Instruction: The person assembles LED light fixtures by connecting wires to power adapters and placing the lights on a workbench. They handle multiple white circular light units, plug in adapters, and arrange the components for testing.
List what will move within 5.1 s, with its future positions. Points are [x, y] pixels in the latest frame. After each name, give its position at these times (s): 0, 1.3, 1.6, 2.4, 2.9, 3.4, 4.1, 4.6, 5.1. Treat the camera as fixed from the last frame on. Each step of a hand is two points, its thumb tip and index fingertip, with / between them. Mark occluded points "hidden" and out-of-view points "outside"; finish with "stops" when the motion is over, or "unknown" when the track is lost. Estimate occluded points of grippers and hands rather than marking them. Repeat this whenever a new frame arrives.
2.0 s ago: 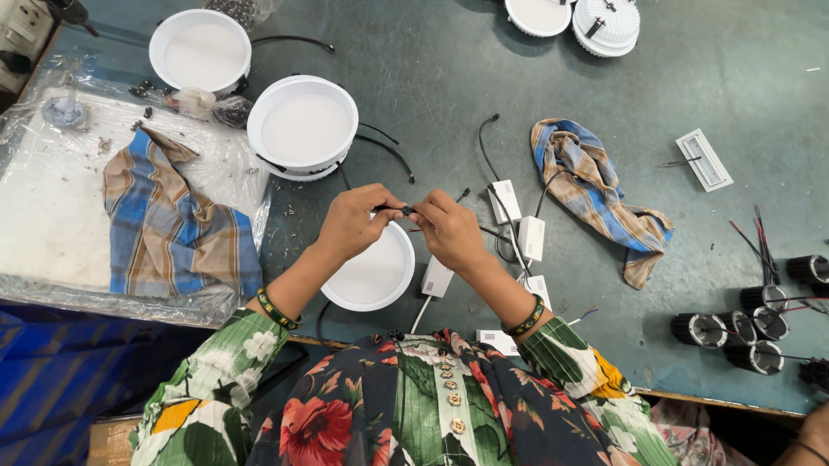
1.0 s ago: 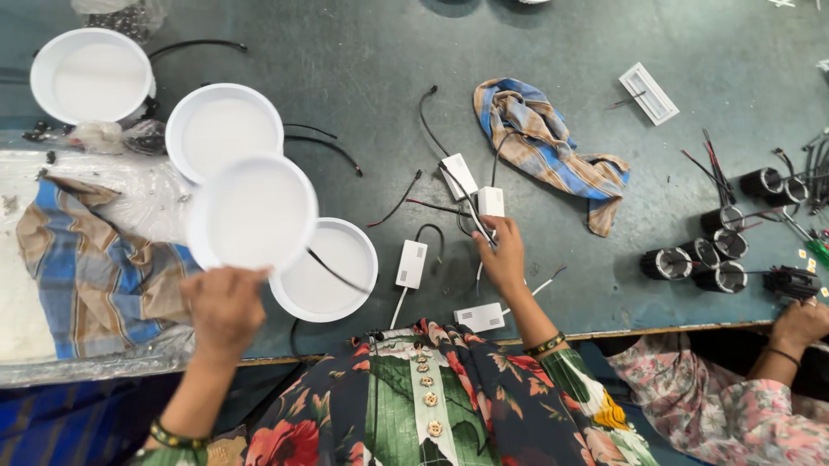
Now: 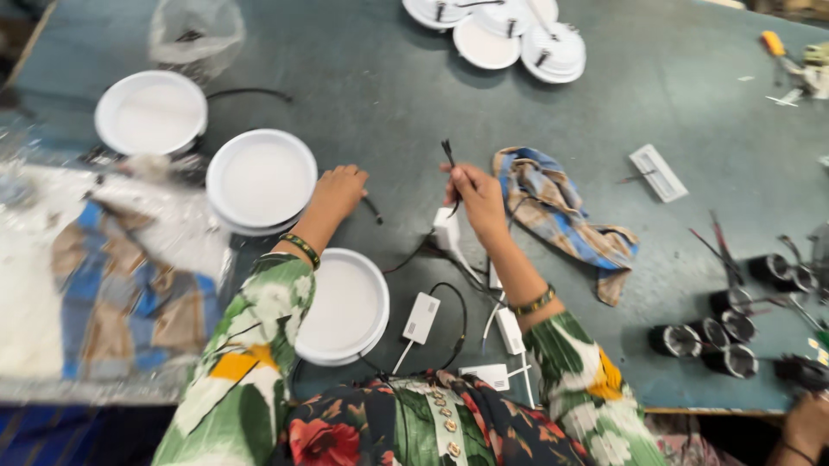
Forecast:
white round LED light: [262, 177] [271, 196] [270, 196] [275, 195] [272, 187] [277, 203] [327, 300] stops
white power adapter with cable: [446, 229] [433, 269] [430, 269] [423, 267] [425, 268] [420, 287] stops
left hand: [364, 191]/[362, 179] [339, 239]/[343, 224] [343, 240]/[347, 225] [339, 237]/[346, 229] [321, 247]/[321, 217] [270, 254]/[284, 250] [322, 368]/[332, 339] [336, 238]/[345, 225] [302, 199]/[294, 179]
right hand: [455, 172]/[443, 170] [360, 241]/[360, 229] [361, 239]/[360, 229] [356, 236]/[353, 232] [369, 237]/[370, 224] [462, 277]/[467, 264] [476, 278]/[478, 272] [437, 254]/[441, 247] [478, 258]/[482, 255]

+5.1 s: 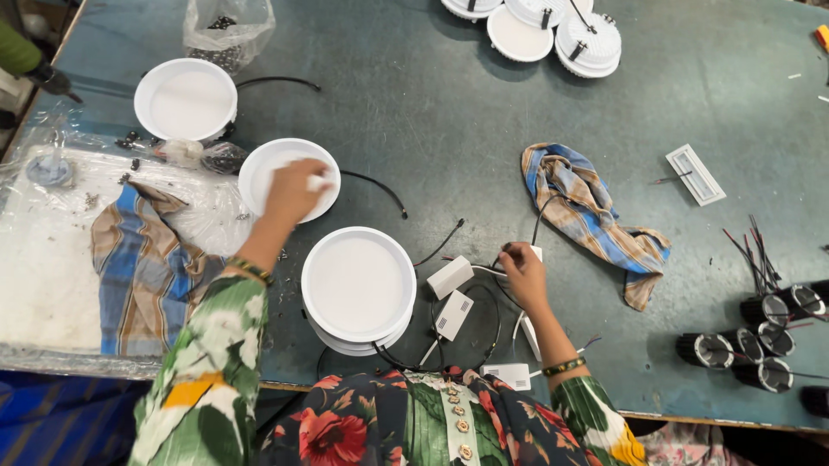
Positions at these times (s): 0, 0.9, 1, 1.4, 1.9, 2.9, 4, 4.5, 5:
white round LED light: [289, 180] [367, 192] [395, 203] [427, 225] [425, 226] [415, 223] stops
white round LED light: [185, 100] [185, 100] [185, 100] [185, 100] [185, 100] [185, 100] hidden hidden [278, 108]
white power adapter with cable: [531, 337] [548, 329] [544, 322] [548, 328] [544, 329] hidden [525, 335] [527, 325] [527, 325]
left hand: [330, 188]/[322, 168] [434, 228]/[432, 220] [441, 242]/[441, 234] [457, 261]/[462, 256] [458, 269]/[462, 264] [462, 271]/[464, 268] unknown
right hand: [502, 254]/[506, 251] [484, 262]/[487, 255] [474, 261]/[477, 252] [475, 272]/[479, 260] [477, 272]/[474, 276] [477, 272]/[471, 282] [550, 381]/[546, 382] [505, 357]/[510, 355] [488, 242]/[518, 225]

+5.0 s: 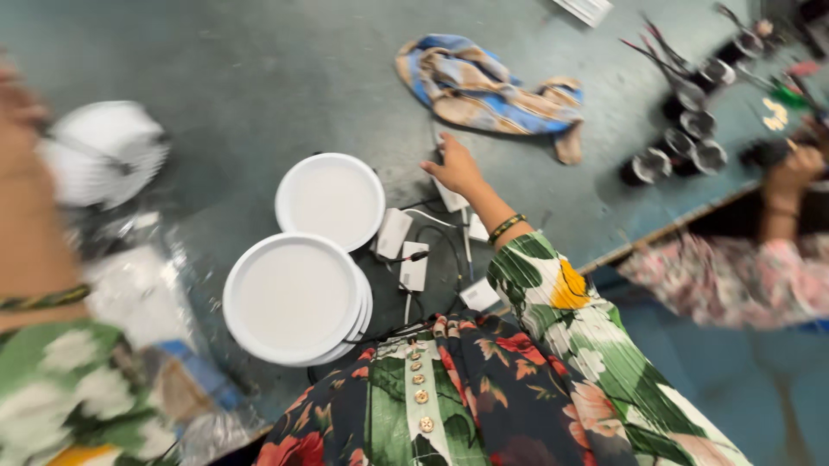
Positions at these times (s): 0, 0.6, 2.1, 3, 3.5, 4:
white round LED light: [104, 153] [256, 163] [343, 188] stops
white power adapter with cable: [449, 194] [468, 184] [509, 182] [500, 198] [490, 200] [471, 215]
left hand: outside/[2, 64] [199, 41]/[207, 43] [431, 228]/[428, 215] [449, 242]/[445, 230] [452, 242]/[444, 239] [437, 231]/[414, 202]
right hand: [421, 166]/[440, 133] [447, 119]/[444, 121] [458, 213]/[455, 200] [469, 233]/[464, 223] [462, 234]/[457, 227] [447, 195]/[438, 188]

